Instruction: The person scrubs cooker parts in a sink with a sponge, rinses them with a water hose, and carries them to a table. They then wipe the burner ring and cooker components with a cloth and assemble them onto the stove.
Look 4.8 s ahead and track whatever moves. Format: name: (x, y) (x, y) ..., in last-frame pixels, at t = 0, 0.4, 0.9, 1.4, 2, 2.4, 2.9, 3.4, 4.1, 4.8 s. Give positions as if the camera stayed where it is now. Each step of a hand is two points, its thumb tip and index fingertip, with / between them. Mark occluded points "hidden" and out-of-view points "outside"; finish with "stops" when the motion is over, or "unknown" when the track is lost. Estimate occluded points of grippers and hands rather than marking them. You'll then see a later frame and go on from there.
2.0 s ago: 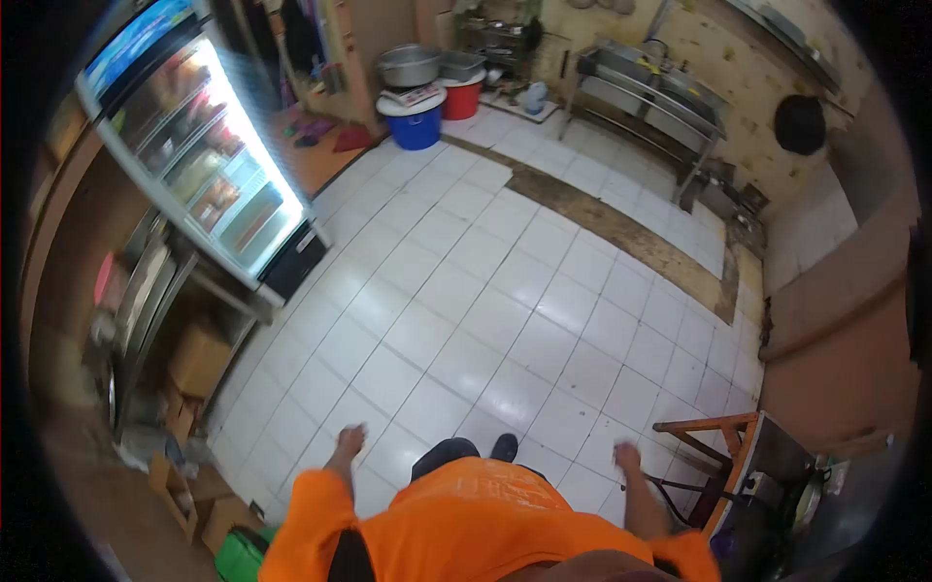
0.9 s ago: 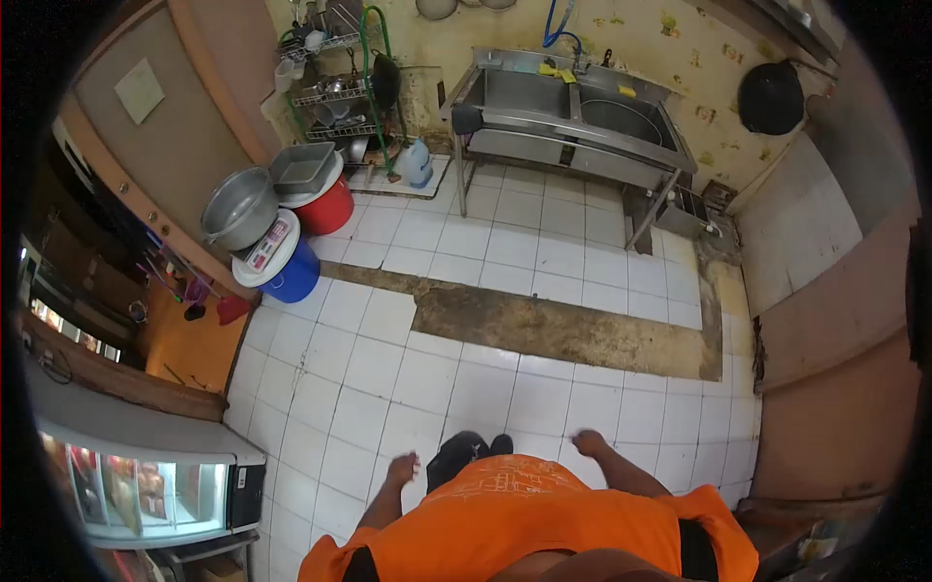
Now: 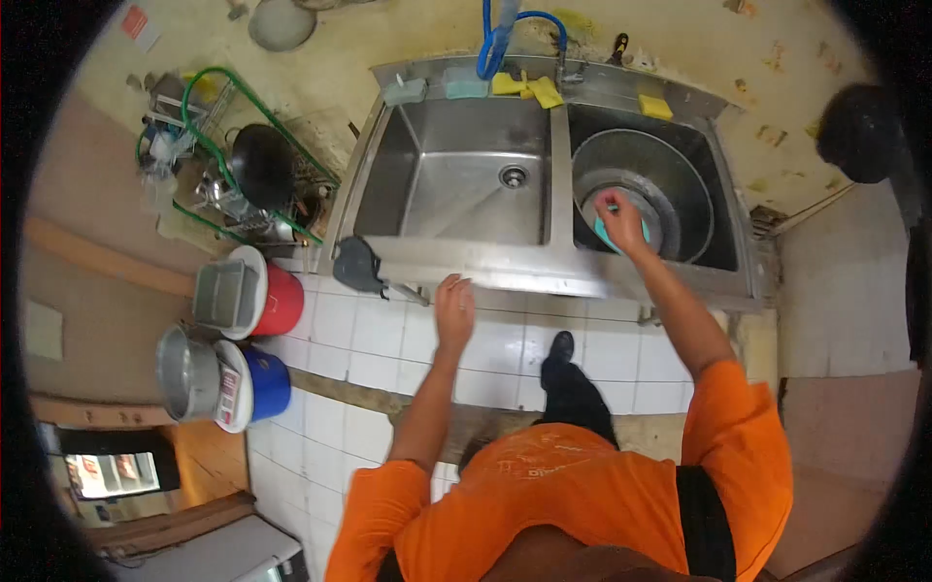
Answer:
teal plastic bowl: (619, 233) (617, 241) (616, 194) (429, 239) stops
yellow soapy sponge: (546, 92) (546, 92) (546, 92) (542, 89) (472, 76) (471, 71) (620, 193) (561, 204) (574, 182) (574, 177)
left hand: (467, 297)/(466, 286) (494, 238)/(488, 236) (489, 234)/(485, 233) (482, 235)/(476, 232) (453, 235)/(449, 232) (459, 241)/(454, 236) (564, 186)/(561, 178) (589, 193)/(584, 175) (583, 192)/(579, 170) (584, 182)/(577, 168)
right hand: (599, 206)/(602, 209) (616, 219)/(622, 216) (635, 172)/(638, 169) (540, 97)/(547, 81) (468, 69)/(462, 63) (469, 70)/(468, 66) (620, 188)/(623, 188) (578, 204)/(575, 203) (582, 175)/(582, 170) (583, 172)/(584, 167)

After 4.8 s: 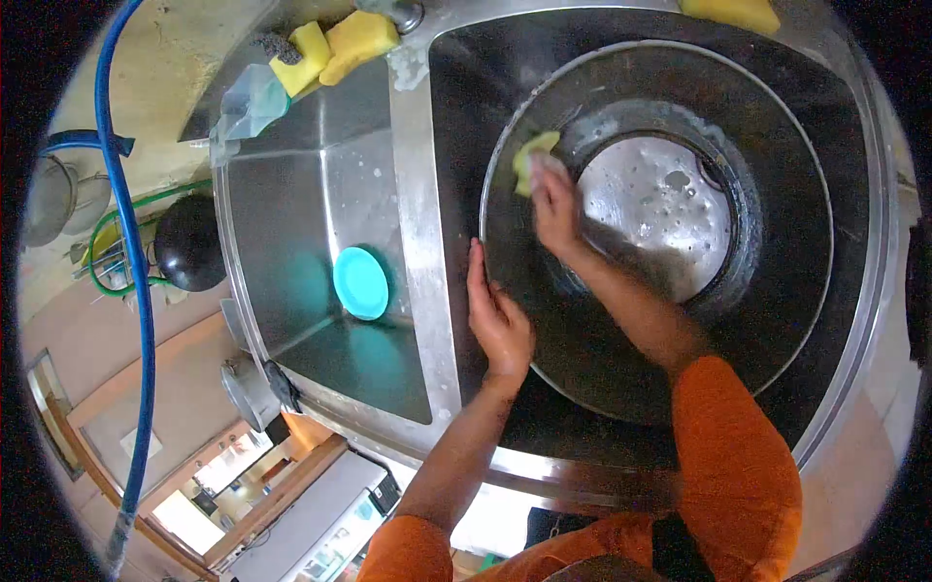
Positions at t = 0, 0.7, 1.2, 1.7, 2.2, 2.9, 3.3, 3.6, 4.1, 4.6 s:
yellow soapy sponge: (534, 160) (566, 105) (538, 169) (564, 132) (596, 96) (752, 242) (564, 155) (584, 140) (568, 140) (757, 125)
left hand: (495, 285)/(477, 247) (496, 281)/(480, 244) (498, 273)/(484, 239) (502, 260)/(488, 226) (504, 256)/(490, 224) (499, 262)/(484, 226) stops
right hand: (533, 179)/(534, 166) (542, 141)/(545, 133) (548, 162)/(548, 155) (573, 129)/(579, 117) (589, 124)/(588, 114) (746, 237)/(747, 218) (605, 152)/(604, 141) (625, 143)/(624, 129) (573, 152)/(566, 138) (753, 162)/(750, 149)

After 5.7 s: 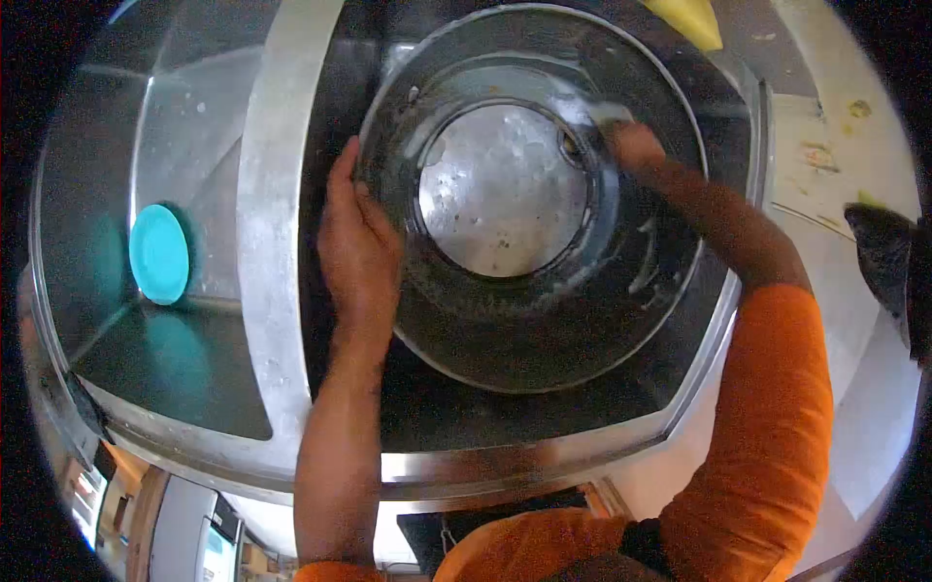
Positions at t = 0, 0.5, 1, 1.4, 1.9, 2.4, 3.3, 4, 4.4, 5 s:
yellow soapy sponge: (613, 119) (637, 186) (662, 115) (639, 93) (552, 5) (605, 59) (455, 314) (628, 287) (544, 310) (497, 371)
large round metal cooker pot: (527, 196) (532, 193) (526, 194) (529, 201) (530, 200) (533, 195) (527, 225) (510, 246) stops
left hand: (361, 193)/(350, 147) (362, 190)/(351, 144) (359, 181)/(349, 139) (360, 182)/(349, 144) (360, 178)/(347, 142) (361, 174)/(349, 137) (369, 171)/(358, 140) (365, 172)/(358, 145) (362, 177)/(354, 150) (364, 181)/(347, 157)
right hand: (607, 136)/(608, 130) (629, 177)/(628, 162) (656, 124)/(647, 101) (634, 122)/(633, 104) (548, 23)/(560, 15) (594, 95)/(590, 85) (475, 320)/(470, 300) (583, 341)/(567, 328) (545, 320)/(522, 305) (504, 366)/(483, 354)

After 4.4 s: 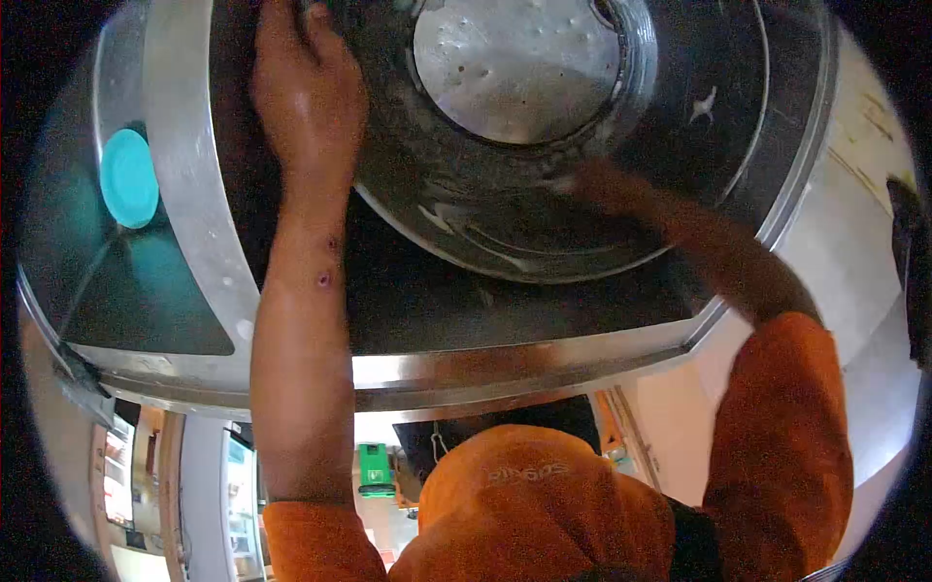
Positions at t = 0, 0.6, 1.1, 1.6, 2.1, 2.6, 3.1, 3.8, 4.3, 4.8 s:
yellow soapy sponge: (568, 182) (508, 251) (489, 270) (602, 211) (470, 184) outside outside (364, 124) (557, 138) (677, 172)
large round metal cooker pot: (536, 80) (536, 85) (518, 90) (518, 79) (544, 31) (568, 6) (589, 7) (594, 12) (562, 41) (538, 85)
left hand: outside (312, 4)/outside (227, 30)/outside (232, 12)/outside (280, 0)/outside outside outside (240, 10)/outside (250, 11)/outside outside
right hand: (568, 194)/(541, 174) (517, 245)/(491, 229) (493, 278)/(475, 265) (581, 233)/(569, 217) (433, 166)/(413, 148) outside outside (351, 115)/(342, 85) outside (644, 203)/(619, 184)

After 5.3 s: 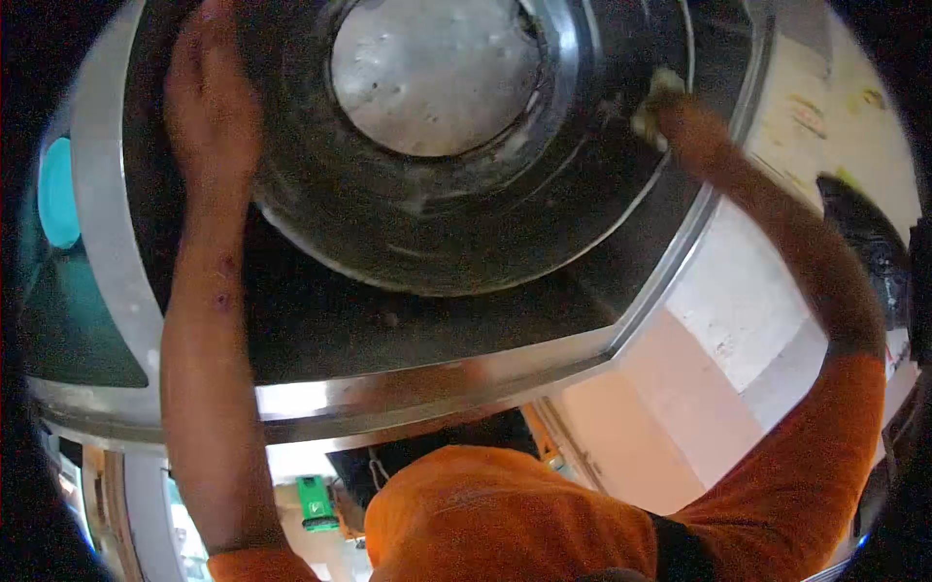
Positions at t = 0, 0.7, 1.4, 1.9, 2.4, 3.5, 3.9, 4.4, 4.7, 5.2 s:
yellow soapy sponge: (657, 109) outside (550, 20) outside hidden hidden hidden hidden hidden hidden
large round metal cooker pot: (451, 90) (463, 54) (482, 49) (444, 69) (454, 62) (498, 81) stops
left hand: (204, 12)/outside (215, 8)/outside outside (329, 118)/(314, 88) (407, 223)/(378, 201) unknown
right hand: (652, 126)/(646, 113) outside (542, 18)/(549, 7) outside unknown

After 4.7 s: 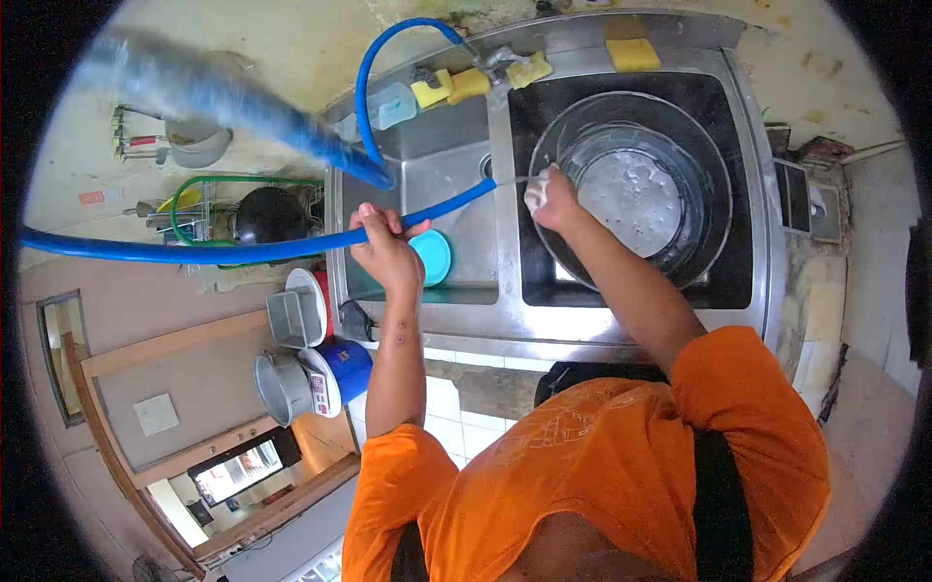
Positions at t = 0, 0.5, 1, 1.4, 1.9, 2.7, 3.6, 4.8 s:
blue water hose: (291, 249) (334, 250) (352, 207) (349, 105) (405, 65) (410, 110) (400, 173) outside
left hand: (363, 205)/(384, 220) (421, 208)/(439, 222) (421, 199)/(436, 207) (468, 132)/(475, 132) (529, 82)/(539, 91) (522, 75)/(525, 90) (500, 136)/(505, 152) (735, 38)/(724, 62)
right hand: (546, 166)/(536, 174) (560, 135)/(556, 151) (518, 153)/(514, 152) (337, 174)/(345, 145) (474, 102)/(493, 85) (720, 251)/(734, 259) (723, 230)/(732, 224) (727, 232)/(734, 228)

